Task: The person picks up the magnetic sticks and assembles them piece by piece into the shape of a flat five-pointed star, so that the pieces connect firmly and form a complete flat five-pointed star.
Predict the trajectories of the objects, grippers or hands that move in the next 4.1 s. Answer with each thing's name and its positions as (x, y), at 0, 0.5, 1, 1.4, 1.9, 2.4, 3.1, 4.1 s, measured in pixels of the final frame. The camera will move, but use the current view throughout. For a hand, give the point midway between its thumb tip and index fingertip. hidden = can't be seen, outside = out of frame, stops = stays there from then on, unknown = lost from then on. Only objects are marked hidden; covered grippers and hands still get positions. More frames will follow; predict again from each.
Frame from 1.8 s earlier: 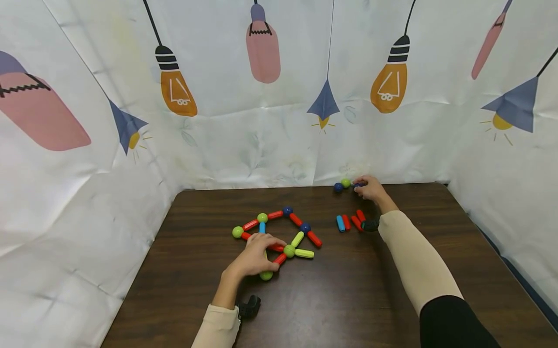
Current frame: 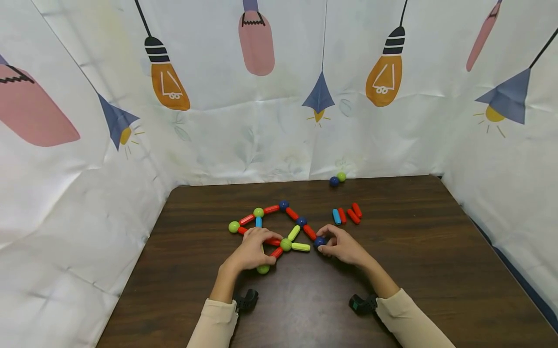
dark blue magnetic ball: (320, 243) (316, 247) (316, 246) (316, 246) (315, 246) (313, 251) (296, 269) (282, 274)
left hand: (270, 253) (270, 253) (272, 251) (292, 249) (292, 248) (280, 245) (267, 250) (285, 254)
right hand: (310, 245) (310, 247) (309, 248) (309, 247) (309, 247) (309, 248) (344, 219) (354, 209)

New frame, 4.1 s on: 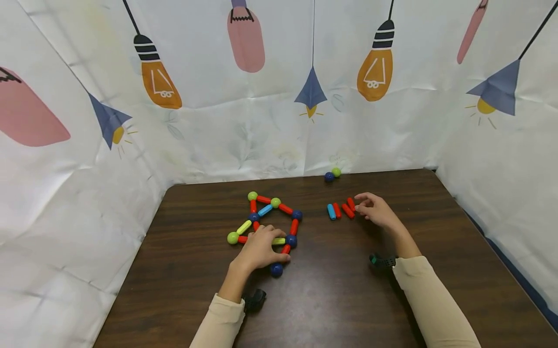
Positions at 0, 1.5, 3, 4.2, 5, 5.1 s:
red magnetic stick: (351, 204) (308, 238) (301, 247) stops
red magnetic stick: (348, 211) (348, 211) (348, 211) (349, 209) (308, 224) (307, 224)
right hand: (348, 204) (302, 243) (303, 235) (345, 210) (303, 227) (302, 227)

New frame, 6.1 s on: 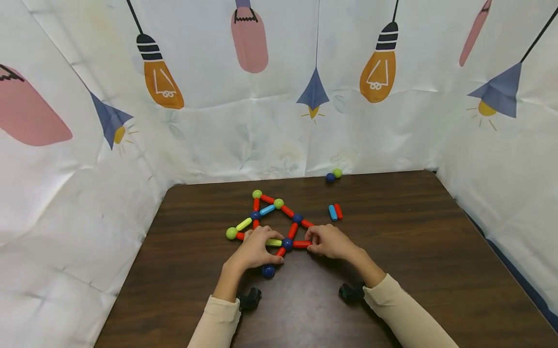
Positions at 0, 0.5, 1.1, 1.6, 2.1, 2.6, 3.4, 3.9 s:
dark blue magnetic ball: (330, 178) (330, 178) (330, 178) (330, 178) (329, 178) (332, 186) (327, 216) (320, 240)
right hand: (299, 249) (307, 227) (302, 232) (316, 189) (319, 178) (320, 186) (315, 218) (309, 242)

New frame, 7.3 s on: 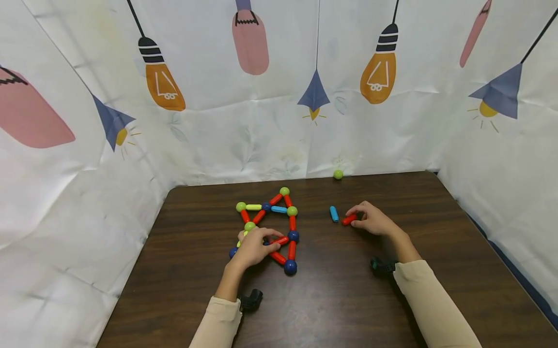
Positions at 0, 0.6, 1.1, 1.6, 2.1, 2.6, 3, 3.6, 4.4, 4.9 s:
red magnetic stick: (349, 219) (328, 227) (308, 235) stops
light blue magnetic stick: (334, 213) (334, 213) (334, 213) (334, 213) (334, 213) (336, 217) (329, 217) (310, 221) stops
right hand: (343, 221) (322, 231) (300, 238) (309, 219) (326, 210) (325, 218) (320, 218) (302, 223) (303, 224) (307, 232)

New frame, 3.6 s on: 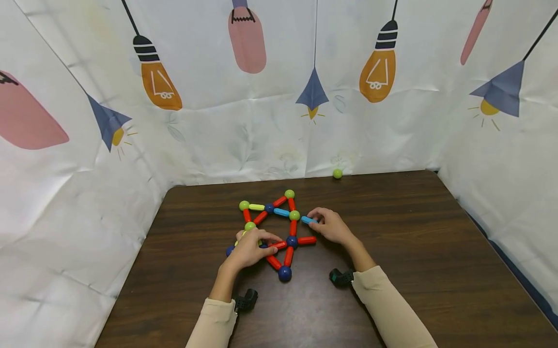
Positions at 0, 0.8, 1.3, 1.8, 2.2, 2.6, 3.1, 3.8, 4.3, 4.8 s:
lime green magnetic ball: (337, 174) (337, 174) (337, 174) (337, 174) (337, 174) (337, 174) (337, 174) (335, 175) (331, 190) (331, 221)
right hand: (301, 223) (302, 224) (305, 232) (305, 231) (304, 230) (309, 223) (329, 187) (325, 175) (321, 192) (320, 223)

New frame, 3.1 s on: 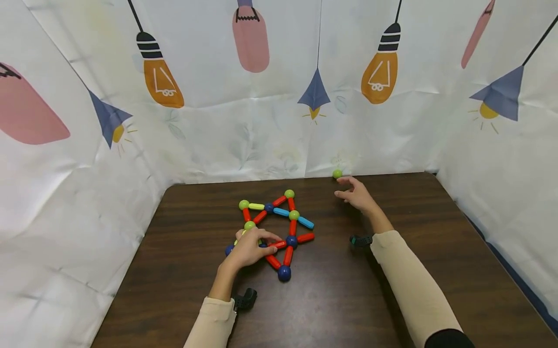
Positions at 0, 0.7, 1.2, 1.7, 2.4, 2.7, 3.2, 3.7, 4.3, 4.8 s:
lime green magnetic ball: (337, 174) (336, 176) (331, 191) (331, 221) (320, 231) stops
right hand: (330, 187) (326, 176) (321, 192) (320, 223) (309, 234) stops

